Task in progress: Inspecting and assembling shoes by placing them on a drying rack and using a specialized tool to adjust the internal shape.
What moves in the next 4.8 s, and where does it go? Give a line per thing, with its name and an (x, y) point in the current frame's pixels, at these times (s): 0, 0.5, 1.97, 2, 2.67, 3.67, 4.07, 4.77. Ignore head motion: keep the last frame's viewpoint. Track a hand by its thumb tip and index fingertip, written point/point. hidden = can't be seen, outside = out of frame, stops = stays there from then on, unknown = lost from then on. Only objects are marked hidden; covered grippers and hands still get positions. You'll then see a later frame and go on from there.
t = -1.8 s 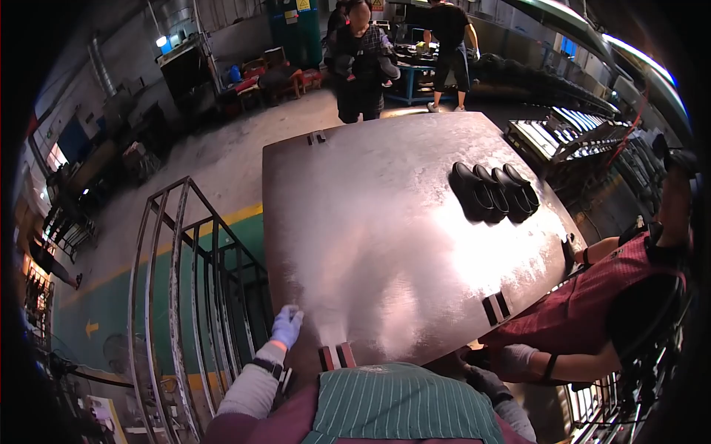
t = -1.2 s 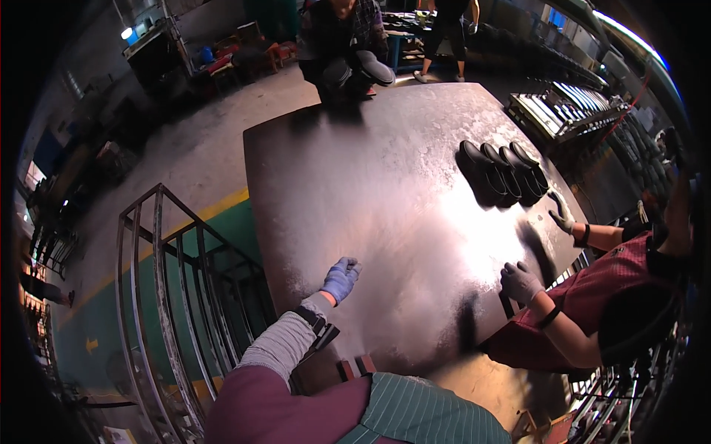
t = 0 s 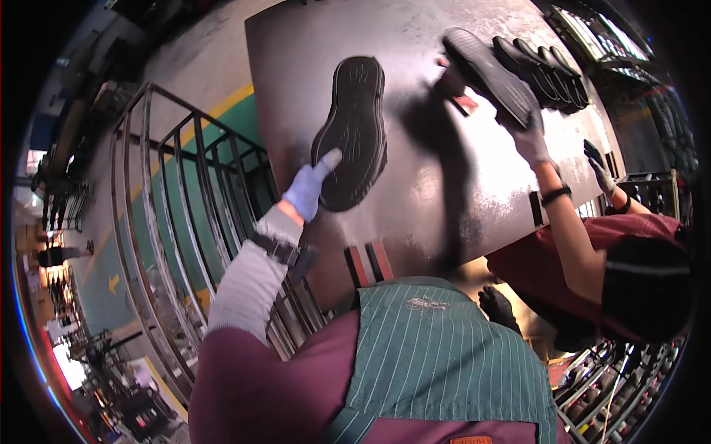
black leather loafer: (351, 133) (352, 260) (445, 397) (447, 396) (479, 285) (526, 331) (506, 223) (363, 287)
black leather loafer: (491, 78) (491, 78) (491, 78) (491, 78) (491, 78) (494, 137) (454, 198) (326, 377)
silver metal shoe last: hidden hidden (385, 330) (385, 330) (354, 223) (489, 58) stops
left hand: (333, 156)/(342, 161) (356, 287)/(368, 274) (447, 387)/(434, 361) (444, 384)/(425, 359) (346, 246)/(331, 221) (495, 141)/(496, 141) (432, 252)/(437, 243) (375, 351)/(354, 342)
right hand: (485, 293)/(481, 290) (463, 268)/(458, 264) (441, 351)/(433, 355) (445, 354)/(439, 356) (519, 280)/(519, 266) (528, 385)/(542, 374) (504, 275)/(506, 264) (503, 258)/(495, 244)

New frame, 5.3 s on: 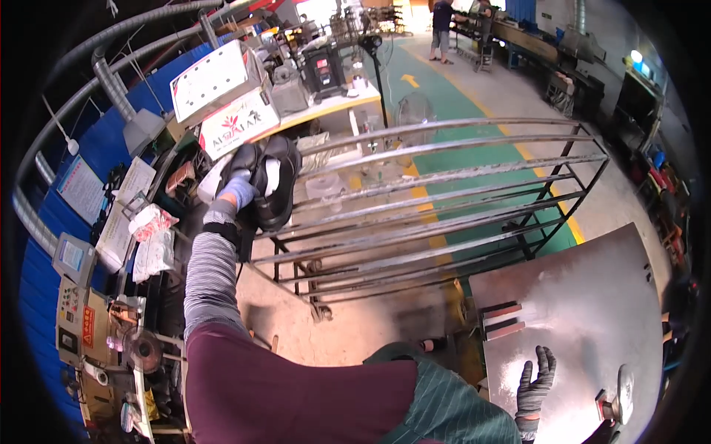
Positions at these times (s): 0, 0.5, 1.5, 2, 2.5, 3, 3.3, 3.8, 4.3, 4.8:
black leather loafer: (277, 181) (301, 180) hidden hidden hidden hidden hidden hidden hidden hidden
black leather loafer: hidden hidden hidden hidden (640, 312) (612, 303) (575, 309) (526, 323) (516, 325) (446, 383)
black leather loafer: hidden hidden hidden hidden (645, 342) (618, 350) (587, 361) (578, 369) stops
left hand: (267, 193)/(263, 182) (289, 160)/(280, 149) (547, 285)/(548, 284) (624, 287)/(615, 291) (624, 320)/(619, 325) (580, 303)/(572, 313) (528, 309)/(522, 319) (537, 297)/(540, 306) (559, 302)/(558, 313) (454, 366)/(488, 350)
right hand: (531, 368)/(540, 352) (512, 405)/(523, 396) (508, 428)/(519, 429) (529, 411)/(534, 413) (635, 365)/(623, 366) (592, 374)/(579, 380) (556, 386)/(547, 387) (544, 311)/(547, 311) (547, 302)/(549, 302) (480, 376)/(473, 373)

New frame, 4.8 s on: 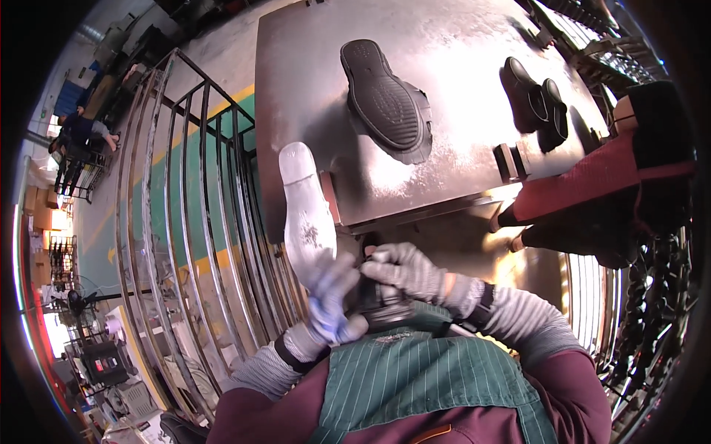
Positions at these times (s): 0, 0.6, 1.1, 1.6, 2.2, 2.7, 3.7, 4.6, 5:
black leather loafer: (383, 294) (456, 136) stops
black leather loafer: (384, 100) (379, 99) (393, 142) (372, 131) (301, 186) (300, 195) (296, 213) (414, 119) (417, 128)
silver metal shoe last: (307, 211) (293, 162) (387, 64) hidden hidden hidden hidden hidden hidden
silver metal shoe last: hidden hidden hidden hidden hidden hidden (289, 143) (290, 161) (361, 81)
left hand: (356, 301)/(334, 259) (285, 189)/(288, 186) (372, 63)/(373, 61) (328, 107)/(336, 107) (292, 120)/(294, 125) (301, 128)/(305, 131) (298, 162)/(305, 156) (285, 199)/(287, 193) (335, 102)/(342, 97)
right hand: (370, 265)/(368, 270) (395, 125)/(401, 114) (415, 187)/(427, 171) (423, 148)/(424, 158) (329, 255)/(329, 243) (297, 141)/(312, 129) (292, 182)/(291, 171) (404, 173)/(411, 167) (409, 201)/(420, 199)

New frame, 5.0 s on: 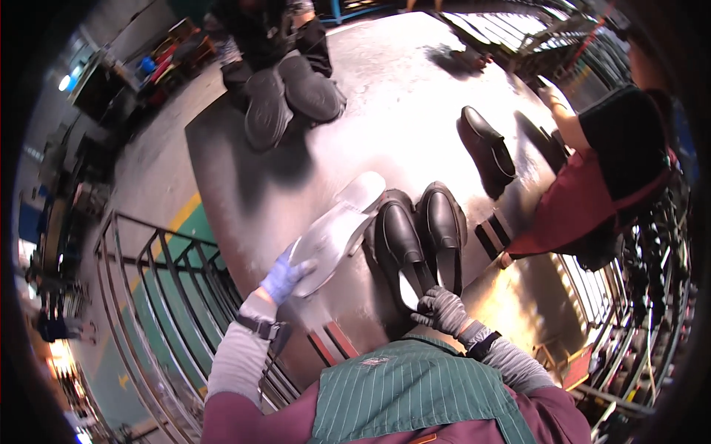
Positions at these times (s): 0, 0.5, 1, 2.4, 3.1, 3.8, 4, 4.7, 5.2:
black leather loafer: (442, 233) (455, 239) (351, 309) hidden hidden hidden hidden outside outside
black leather loafer: (402, 246) (402, 234) (300, 348) hidden hidden hidden hidden outside outside
silver metal shoe last: (337, 233) (443, 104) hidden hidden hidden hidden hidden hidden hidden
black leather loafer: (265, 108) (265, 108) (265, 108) (278, 126) (291, 298) (336, 365) (341, 369) (408, 412) (437, 243)
black leather loafer: (311, 89) (311, 89) (311, 89) (322, 99) (360, 227) (365, 241) stops
left hand: (317, 262)/(317, 240) (428, 280)/(421, 271) (349, 369)/(330, 354) (273, 137)/(284, 145) (293, 332)/(301, 319) (291, 349)/(297, 331) (286, 321)/(292, 302) (425, 439)/(395, 415) (353, 400)/(343, 382)
right hand: (415, 317)/(424, 309) (451, 292)/(468, 268) (437, 292)/(424, 272) (350, 106)/(359, 115) (385, 244)/(388, 241) (304, 344)/(295, 314) (288, 330)/(286, 313) (393, 394)/(380, 389) (443, 303)/(443, 285)

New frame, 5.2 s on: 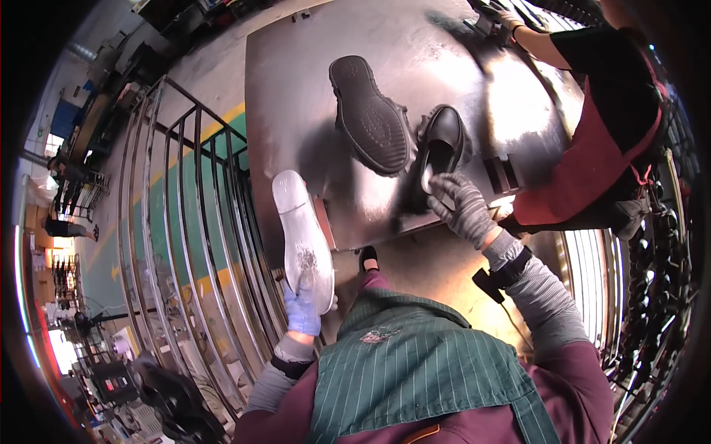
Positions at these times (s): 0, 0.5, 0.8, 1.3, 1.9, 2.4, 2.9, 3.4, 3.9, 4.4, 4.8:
black leather loafer: (441, 150) (442, 140) (442, 140) (442, 140) (442, 140) (442, 140) (442, 140) (442, 140) (442, 140) (464, 162) (414, 161)
black leather loafer: (369, 115) (373, 128) (380, 155) (344, 161) (296, 231) (297, 247) (338, 316) (399, 138) (409, 155) (415, 147) (368, 157)
silver metal shoe last: (303, 242) (310, 106) (396, 55) (432, 32) hidden hidden hidden hidden hidden hidden hidden
silver metal shoe last: hidden hidden hidden hidden hidden hidden (291, 241) (296, 236) (319, 120) (461, 43) (461, 43)
left hand: (307, 272)/(306, 259) (290, 134)/(304, 137) (370, 63)/(378, 69) (287, 134)/(294, 130) (290, 166)/(293, 167) (267, 159)/(291, 167) (343, 335)/(324, 278) (301, 265)/(295, 255) (294, 142)/(307, 138) (429, 131)/(425, 141) (392, 187)/(386, 177)
right hand: (431, 200)/(436, 181) (386, 165)/(404, 142) (407, 192)/(420, 180) (381, 164)/(393, 172) (320, 268)/(327, 263) (269, 185)/(275, 170) (335, 269)/(326, 269) (398, 194)/(407, 186) (403, 221)/(417, 216) (446, 201)/(468, 183) (443, 210)/(443, 187)

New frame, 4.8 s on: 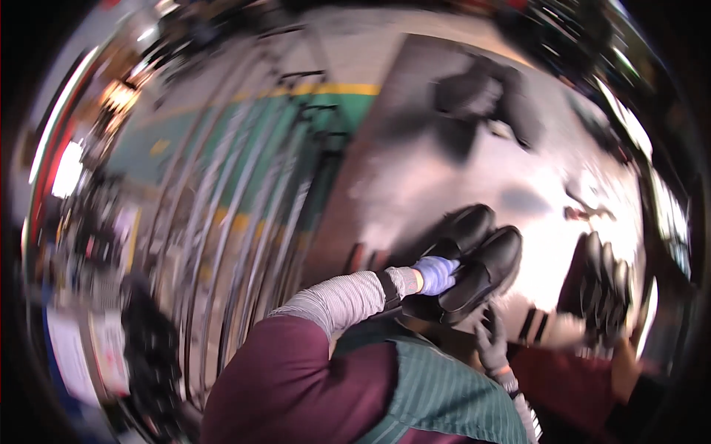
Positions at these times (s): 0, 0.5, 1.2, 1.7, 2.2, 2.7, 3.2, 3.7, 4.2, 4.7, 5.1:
black leather loafer: (483, 272) (173, 214) (156, 197) (147, 235) (244, 389) (212, 382) hidden hidden hidden hidden hidden
black leather loafer: (450, 242) (145, 256) (142, 230) (126, 275) (214, 403) (197, 393) hidden hidden hidden hidden hidden
black leather loafer: (467, 91) (467, 91) (467, 91) (467, 91) (467, 91) (467, 91) (467, 91) (472, 93) (433, 143) (367, 245) (363, 279)
black leather loafer: (518, 109) (518, 109) (518, 109) (518, 109) (518, 109) (518, 109) (518, 109) (521, 113) (501, 158) (480, 200) (486, 208)
left hand: (451, 282)/(452, 266) (168, 234)/(161, 232) (263, 133)/(254, 109) (198, 246)/(167, 229) (282, 408)/(255, 377) (230, 389)/(215, 387) (293, 265)/(284, 242) (469, 100)/(463, 114) (412, 173)/(408, 182) (341, 280)/(351, 277) (336, 242)/(353, 234)
right hand: (475, 327)/(489, 306) (496, 281)/(498, 263) (468, 256)/(474, 240) (457, 247)/(456, 230) (451, 298)/(445, 284) (451, 301)/(444, 287) (442, 259)/(446, 242) (533, 133)/(532, 145) (501, 191)/(491, 199) (480, 238)/(469, 240) (371, 243)/(382, 220)

